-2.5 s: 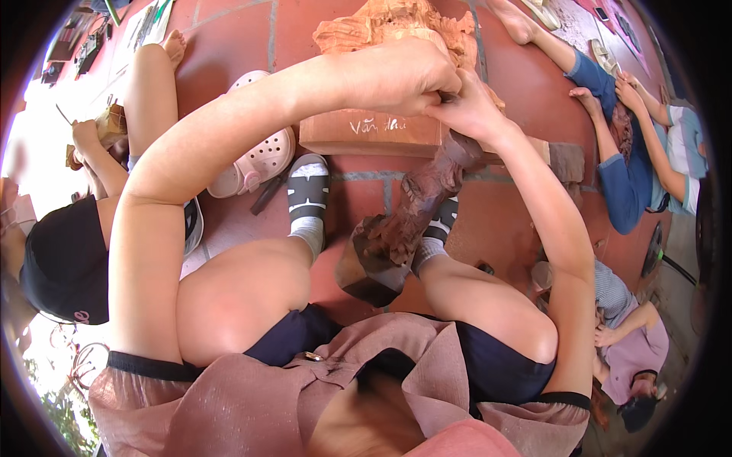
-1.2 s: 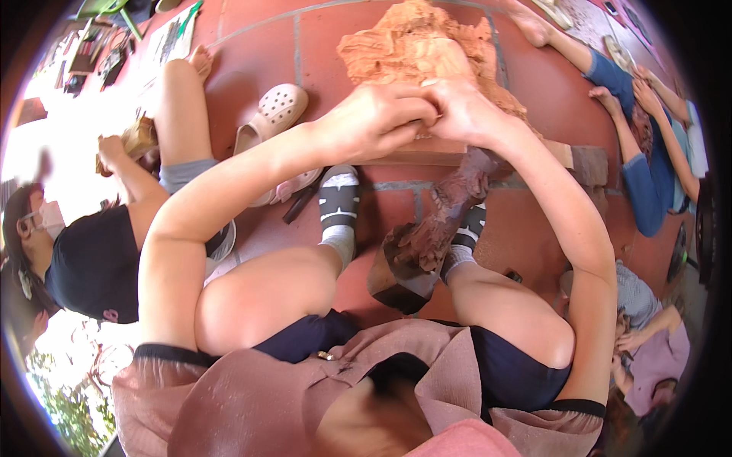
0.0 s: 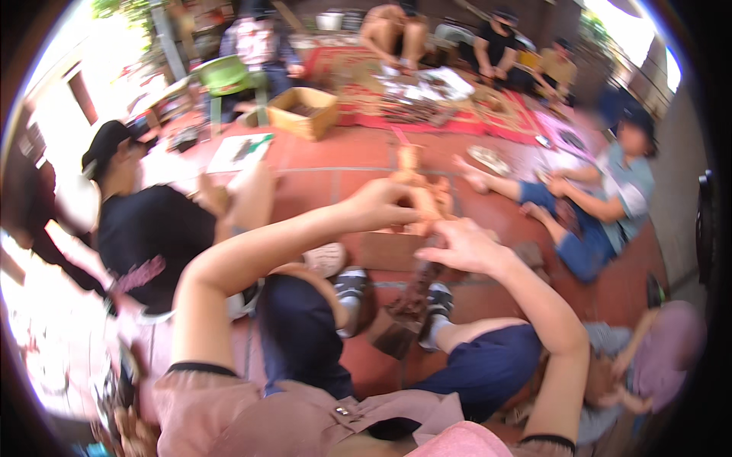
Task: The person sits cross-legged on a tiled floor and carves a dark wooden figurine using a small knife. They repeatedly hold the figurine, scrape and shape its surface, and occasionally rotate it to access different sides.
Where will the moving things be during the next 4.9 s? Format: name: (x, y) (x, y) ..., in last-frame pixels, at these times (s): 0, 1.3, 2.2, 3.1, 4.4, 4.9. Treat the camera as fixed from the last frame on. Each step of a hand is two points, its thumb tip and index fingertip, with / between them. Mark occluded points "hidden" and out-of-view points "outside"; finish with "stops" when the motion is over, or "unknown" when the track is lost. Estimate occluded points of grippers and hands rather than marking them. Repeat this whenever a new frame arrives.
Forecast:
dark wooden figurine: (409, 303) (409, 303) (409, 303) (409, 303) (416, 287) (416, 279)
small flat metal carving knife: hidden (379, 225) (410, 218) (495, 221) (478, 297) (451, 307)
left hand: (421, 218)/(418, 216) (387, 179)/(376, 186) outside (416, 449)/(435, 445) (419, 313)/(392, 278) (417, 302)/(400, 281)
right hand: (425, 254)/(432, 237) (369, 232)/(370, 230) (403, 236)/(406, 236) (482, 229)/(481, 224) (480, 289)/(476, 285) (455, 303)/(451, 297)

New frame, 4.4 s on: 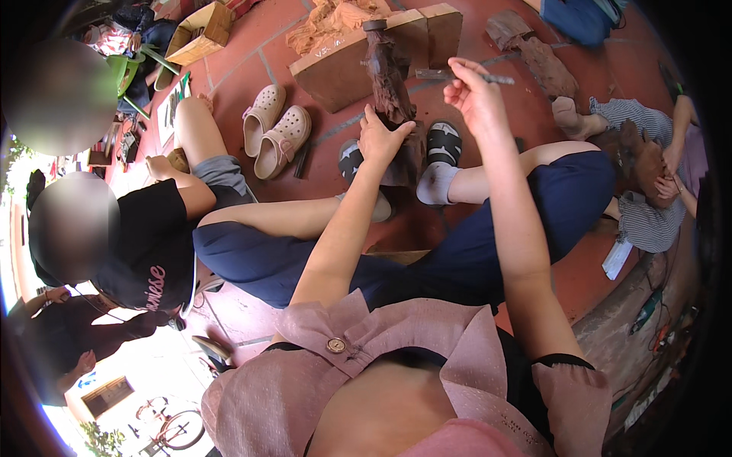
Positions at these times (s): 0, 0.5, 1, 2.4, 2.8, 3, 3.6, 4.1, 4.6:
dark wooden figurine: (392, 101) (391, 92) (386, 95) (366, 111) (369, 110) (367, 111) stops
small flat metal carving knife: (463, 77) (448, 107) (413, 107) (431, 94) (415, 91) (412, 92) (410, 93) (411, 91) (393, 98)
left hand: (412, 127)/(362, 106) (405, 116)/(375, 104) (393, 121)/(378, 105) (366, 114)/(347, 114) (354, 91)/(342, 108) (351, 89)/(341, 105) (350, 102)/(349, 112) (349, 91)/(342, 103) (340, 96)/(334, 106)
right hand: (458, 65)/(453, 64) (449, 100)/(443, 96) (406, 100)/(403, 97) (432, 83)/(424, 83) (412, 84)/(409, 82) (404, 86)/(402, 83) (403, 86)/(401, 82) (404, 87)/(403, 82) (386, 95)/(383, 88)

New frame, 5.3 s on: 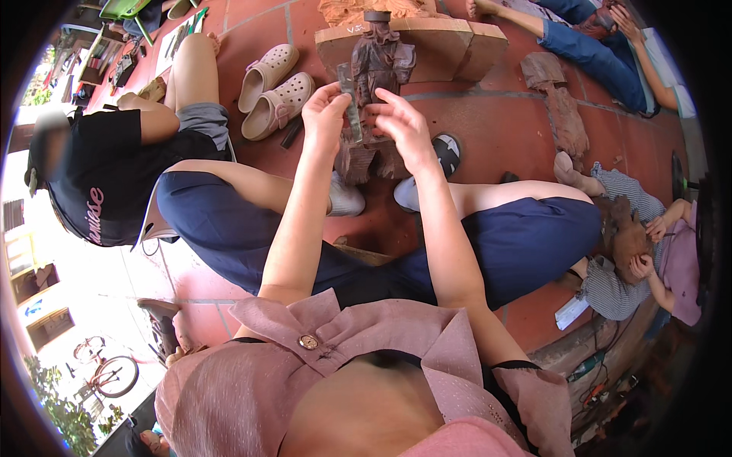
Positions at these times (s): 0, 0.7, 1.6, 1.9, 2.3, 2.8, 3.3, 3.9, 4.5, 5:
small flat metal carving knife: (350, 103) (363, 80) (373, 105) (371, 84) (372, 88) (370, 97) (369, 87) (369, 79) (364, 77) (344, 91)
left hand: (349, 96)/(351, 85) (368, 105)/(367, 101) (380, 117)/(367, 98) (378, 97)/(362, 76) (377, 103)/(367, 83) (375, 105)/(366, 84) (373, 102)/(366, 79) (371, 96)/(368, 77) (371, 91)/(371, 72) (356, 99)/(356, 83)
right hand: (377, 117)/(373, 97) (365, 77)/(361, 90) (367, 108)/(367, 89) (374, 84)/(369, 69) (373, 90)/(367, 76) (372, 94)/(364, 79) (376, 87)/(367, 70) (376, 85)/(366, 67) (369, 82)/(367, 64) (354, 91)/(349, 83)

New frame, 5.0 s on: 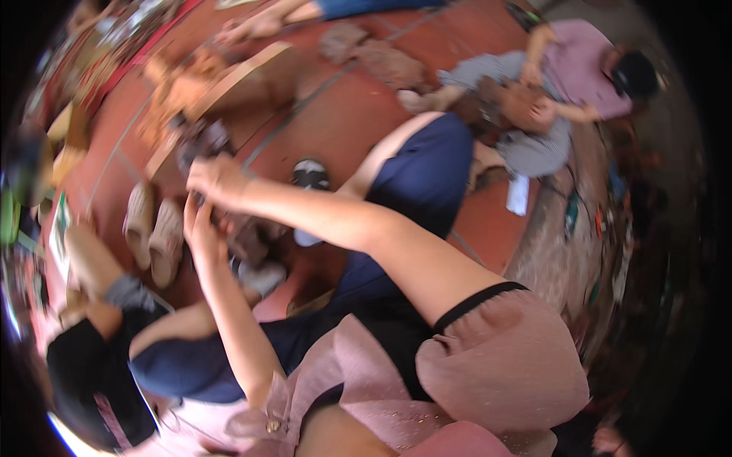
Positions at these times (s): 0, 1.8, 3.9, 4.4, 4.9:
small flat metal carving knife: (199, 197) (261, 174) (229, 189) (223, 193) (209, 175)
left hand: (211, 197)/(204, 183) (191, 198)/(185, 195) (233, 198)/(242, 193) (224, 200)/(236, 198) (214, 190)/(227, 188)
right hand: (206, 191)/(198, 187) (240, 186)/(243, 182) (232, 174)/(217, 170) (228, 176)/(215, 172) (216, 165)/(204, 158)

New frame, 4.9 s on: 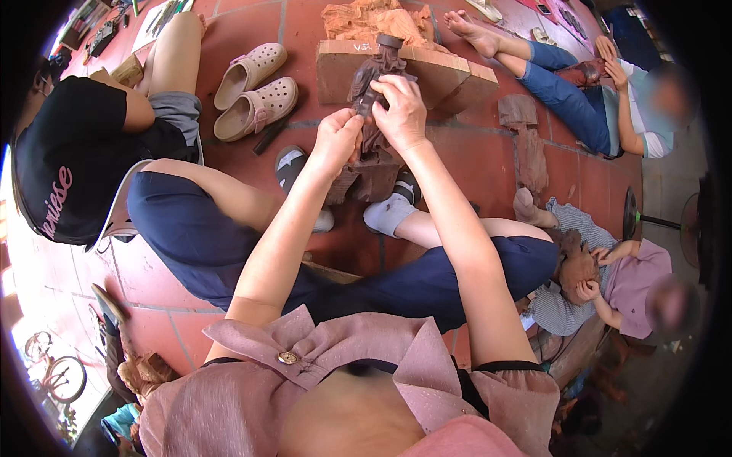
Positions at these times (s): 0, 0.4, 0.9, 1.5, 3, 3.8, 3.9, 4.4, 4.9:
dark wooden figurine: (373, 123) (373, 123) (373, 123) (373, 123) (372, 79) (365, 122) (361, 115) (365, 128) (369, 130)
small flat metal carving knife: (365, 105) (360, 118) (367, 126) (364, 120) (480, 152) (469, 34) (474, 27) hidden hidden
left hand: (360, 121)/(369, 129) (355, 125)/(365, 133) (368, 144)/(364, 147) (371, 135)/(367, 144) (351, 58)/(334, 48) (351, 60)/(345, 46) (349, 59)/(348, 45) (354, 105)/(341, 82) (303, 127)/(295, 117)
right hand: (376, 103)/(375, 89) (373, 111)/(372, 97) (363, 123)/(374, 107) (363, 114)/(370, 103) (475, 169)/(472, 168) (487, 55)/(477, 40) (488, 56)/(480, 39) (535, 83)/(529, 70) (544, 97)/(534, 85)

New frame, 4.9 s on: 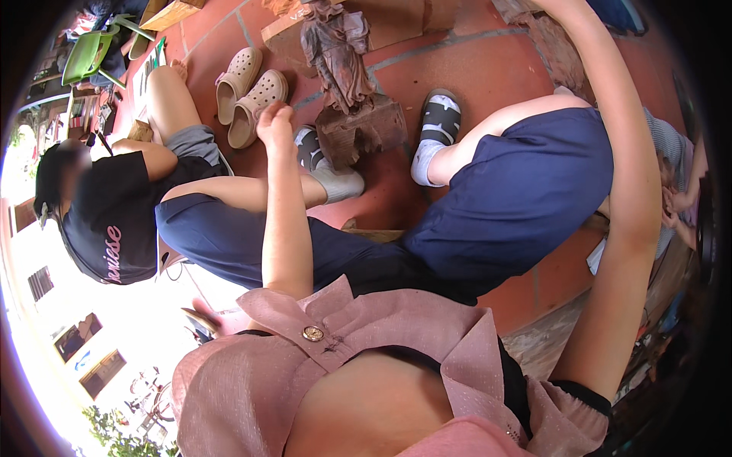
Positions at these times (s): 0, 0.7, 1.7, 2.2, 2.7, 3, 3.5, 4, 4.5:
dark wooden figurine: (347, 82) (347, 82) (347, 82) (341, 73) (367, 77) (354, 60) (342, 72) stops
small flat metal carving knife: hidden outside outside outside outside (160, 28) (164, 30) outside outside
left hand: (291, 105)/(284, 98) outside outside outside outside (115, 13)/(125, 3) (136, 6)/(148, 0) outside (343, 101)/(312, 85)
right hand: outside (255, 2)/outside (380, 7)/(388, 14) (375, 34)/(378, 39) (383, 53)/(382, 53) (366, 67)/(365, 63) (426, 36)/(421, 31) outside outside

